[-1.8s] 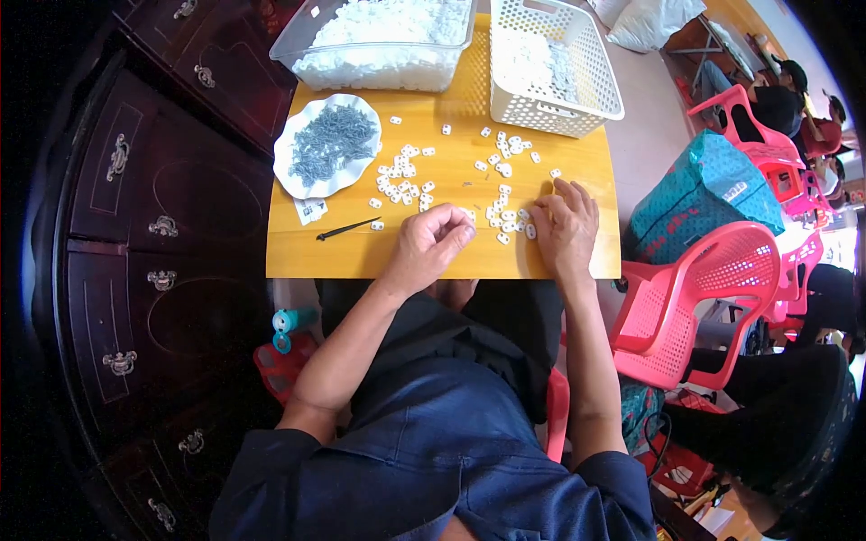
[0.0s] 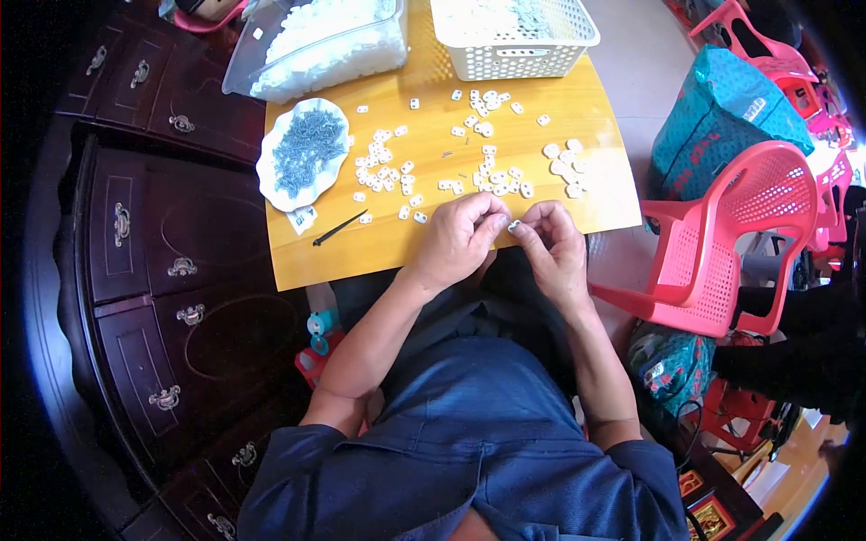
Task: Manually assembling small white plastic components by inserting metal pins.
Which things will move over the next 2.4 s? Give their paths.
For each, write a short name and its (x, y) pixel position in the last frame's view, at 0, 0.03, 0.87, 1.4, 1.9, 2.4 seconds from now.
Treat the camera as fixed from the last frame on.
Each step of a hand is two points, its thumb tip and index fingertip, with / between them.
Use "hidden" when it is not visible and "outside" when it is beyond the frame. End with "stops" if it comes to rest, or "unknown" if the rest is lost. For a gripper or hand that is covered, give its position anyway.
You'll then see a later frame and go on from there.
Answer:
small white plastic component: (514, 226) (514, 226) (511, 226) (516, 222) (550, 206) (552, 205)
left hand: (500, 217)/(500, 216) (500, 217)/(500, 216) (501, 217)/(500, 217) (505, 219)/(504, 216) (527, 199)/(526, 180) (528, 198)/(521, 192)
right hand: (519, 228)/(527, 223) (518, 228)/(527, 223) (517, 226)/(527, 226) (519, 226)/(529, 222) (555, 209)/(561, 198) (557, 208)/(563, 195)

